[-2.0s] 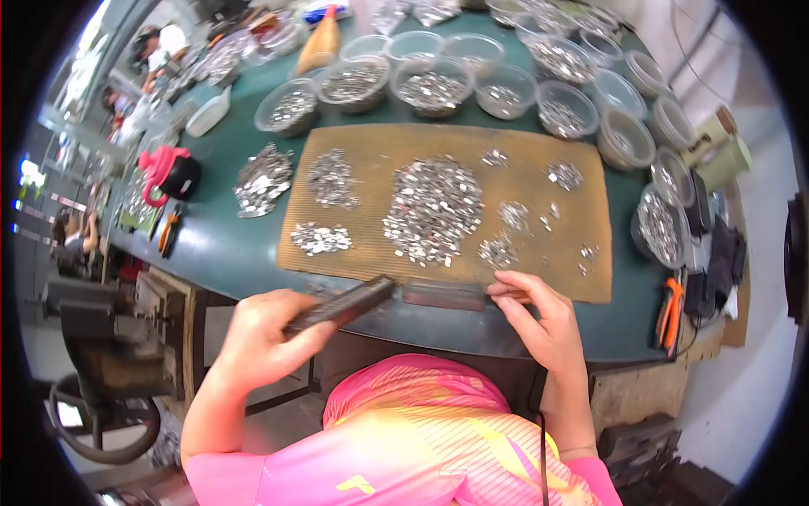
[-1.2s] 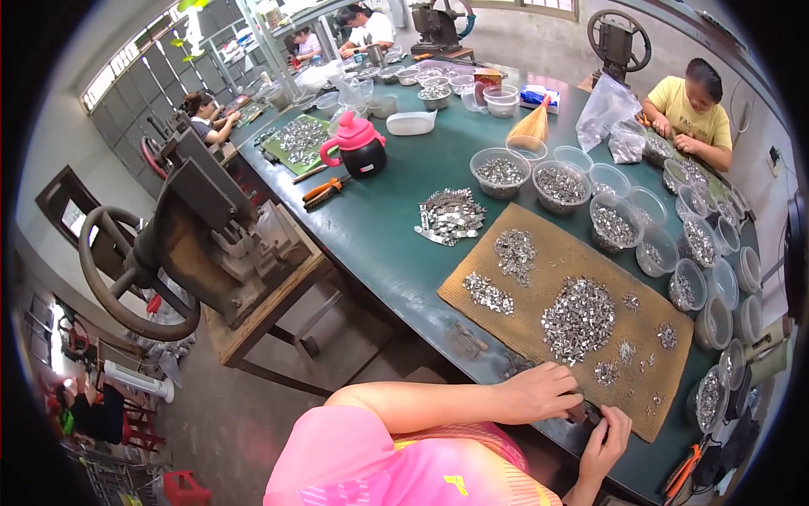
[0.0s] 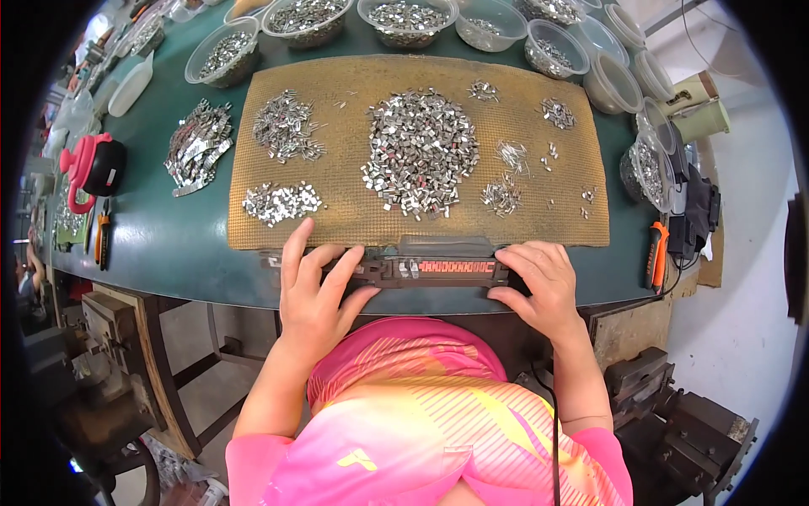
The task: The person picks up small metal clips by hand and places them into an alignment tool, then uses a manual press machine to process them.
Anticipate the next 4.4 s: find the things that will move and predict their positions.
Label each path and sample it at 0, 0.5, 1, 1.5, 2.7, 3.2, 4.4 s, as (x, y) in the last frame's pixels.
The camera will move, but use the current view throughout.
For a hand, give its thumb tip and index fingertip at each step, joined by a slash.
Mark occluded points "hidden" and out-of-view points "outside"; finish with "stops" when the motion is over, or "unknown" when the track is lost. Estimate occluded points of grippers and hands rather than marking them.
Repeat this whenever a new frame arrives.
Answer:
long dark metal alignment jig: (386, 268) (390, 270) (424, 266) (406, 264) (405, 268) stops
silver metal watch band strip: hidden hidden hidden (206, 158) (205, 183) stops
left hand: (366, 288)/(358, 250) (386, 293)/(382, 252) (436, 293)/(436, 276) (200, 170)/(189, 156) (394, 284)/(405, 270) (396, 283)/(408, 269) (383, 285)/(396, 272)
right hand: (489, 293)/(501, 253) (491, 296)/(499, 256) (522, 266)/(520, 251) (533, 258)/(530, 248) (550, 182)/(551, 175) (544, 198)/(550, 190) (545, 241)/(555, 221)

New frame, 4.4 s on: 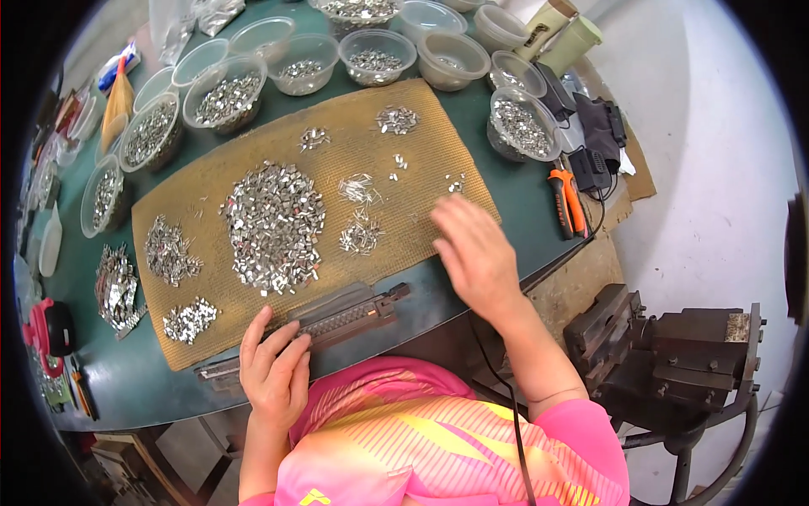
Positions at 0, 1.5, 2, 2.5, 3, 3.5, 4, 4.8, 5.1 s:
long dark metal alignment jig: (316, 333) (322, 328) (322, 328) (322, 328) (322, 328) (322, 328) (322, 328) (304, 339) (292, 342)
left hand: (302, 352)/(304, 339) (434, 219)/(438, 211) (422, 211)/(417, 202) (318, 283)/(317, 274) (337, 287)/(338, 281) (327, 307)/(326, 298) (355, 325)/(354, 314) (294, 322)/(287, 309) (243, 335)/(237, 327)
right hand: (431, 250)/(430, 228) (462, 216)/(465, 213) (469, 223)/(475, 220) (376, 317)/(372, 308) (439, 265)/(436, 254) (466, 223)/(468, 217) (465, 219)/(466, 215) (380, 311)/(375, 301) (371, 317)/(362, 310)

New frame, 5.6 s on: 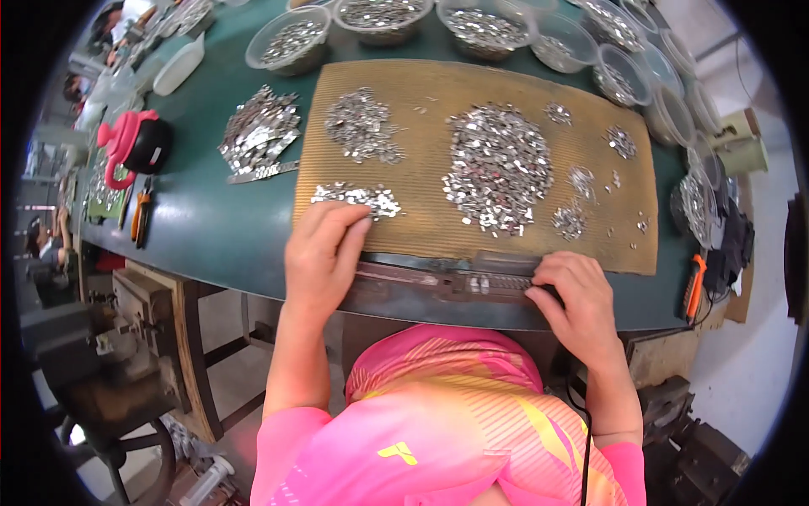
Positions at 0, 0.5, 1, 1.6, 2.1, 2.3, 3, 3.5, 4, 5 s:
left hand: (360, 222)/(361, 211) (347, 220)/(350, 207) (369, 231)/(373, 216) (366, 230)/(371, 213) (362, 232)/(367, 218) (364, 223)/(368, 207) (389, 201)/(386, 198) (386, 198)/(382, 196) (378, 231)/(374, 225) (386, 234)/(383, 225)
right hand: (530, 287)/(541, 275) (532, 289)/(534, 281) (485, 246)/(480, 232) (464, 243)/(422, 220) (424, 209)/(419, 200) (425, 209)/(418, 202) (435, 204)/(431, 198) (527, 288)/(530, 282) (534, 291)/(531, 283) (415, 214)/(417, 207)

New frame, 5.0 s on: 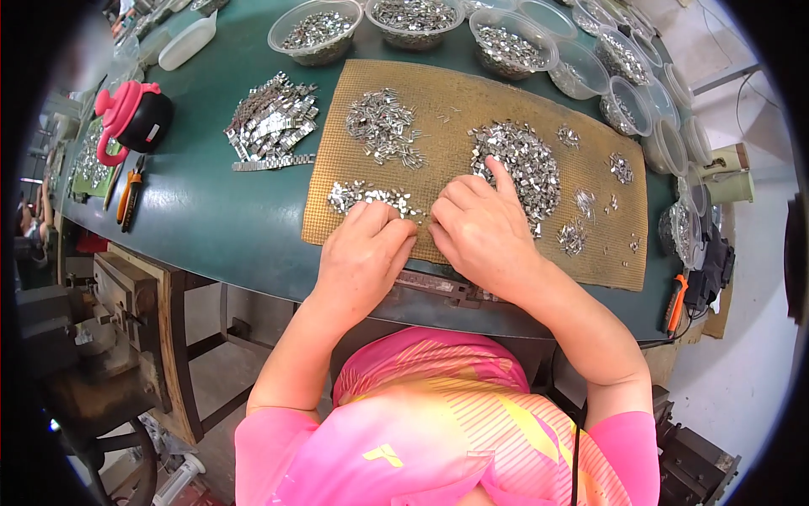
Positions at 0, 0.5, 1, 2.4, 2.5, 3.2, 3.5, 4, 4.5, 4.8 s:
left hand: (407, 241)/(407, 232) (403, 238)/(404, 230) (498, 296)/(508, 288) (396, 231)/(401, 221) (396, 230)/(401, 220) (410, 224)/(409, 220) (402, 223)/(400, 219) (404, 224)/(405, 218) (398, 237)/(398, 232) (399, 233)/(398, 227)
right hand: (437, 224)/(441, 218) (519, 257)/(523, 253) (528, 302)/(532, 296) (435, 221)/(439, 219) (435, 222)/(440, 219) (447, 233)/(455, 226) (518, 278)/(526, 272) (525, 305)/(528, 293) (511, 282)/(512, 272) (433, 223)/(428, 212)

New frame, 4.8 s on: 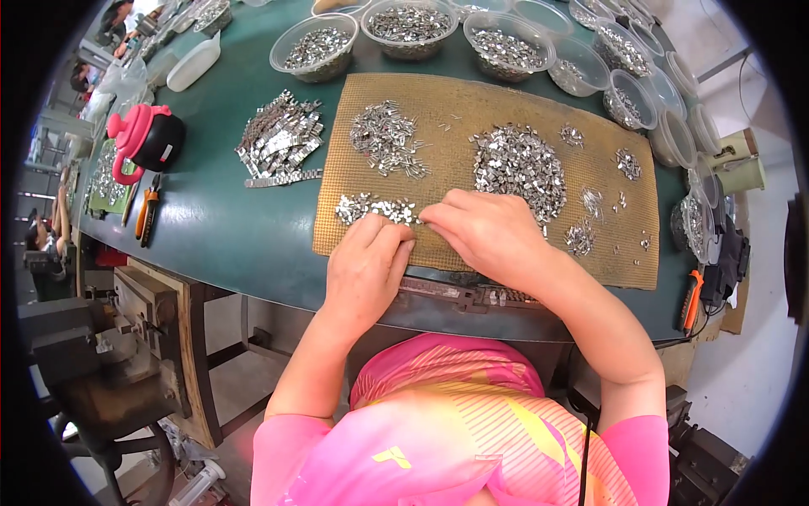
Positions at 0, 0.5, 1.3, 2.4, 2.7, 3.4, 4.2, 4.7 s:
left hand: (407, 242)/(405, 236) (401, 240)/(399, 234) (484, 297)/(491, 289) (398, 248)/(403, 241) (396, 249)/(399, 240) (413, 257)/(417, 251) (493, 302)/(500, 288) (567, 415)/(598, 417)
right hand: (439, 231)/(434, 220) (437, 225)/(439, 218) (526, 308)/(528, 297) (521, 303)/(532, 291) (522, 301)/(533, 290) (529, 302)/(534, 290) (543, 280)/(541, 264) (540, 273)/(528, 250)

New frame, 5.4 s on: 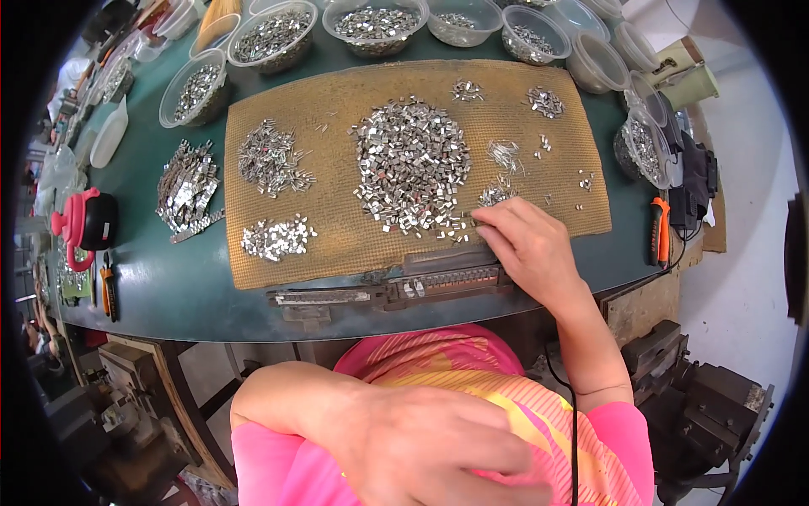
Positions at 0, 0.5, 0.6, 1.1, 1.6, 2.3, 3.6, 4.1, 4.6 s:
left hand: outside (438, 247)/(444, 231) (435, 244)/(441, 232) (432, 242)/(435, 235) (406, 256)/(405, 244) (417, 265)/(416, 252) (455, 282)/(464, 268) (461, 284)/(468, 273) (442, 273)/(441, 262)
right hand: (481, 230)/(479, 216) (468, 230)/(475, 222) (470, 231)/(479, 224) (486, 277)/(484, 265) (463, 245)/(473, 236) (482, 272)/(480, 264) (488, 267)/(486, 256) (488, 276)/(486, 265) (458, 228)/(465, 222)

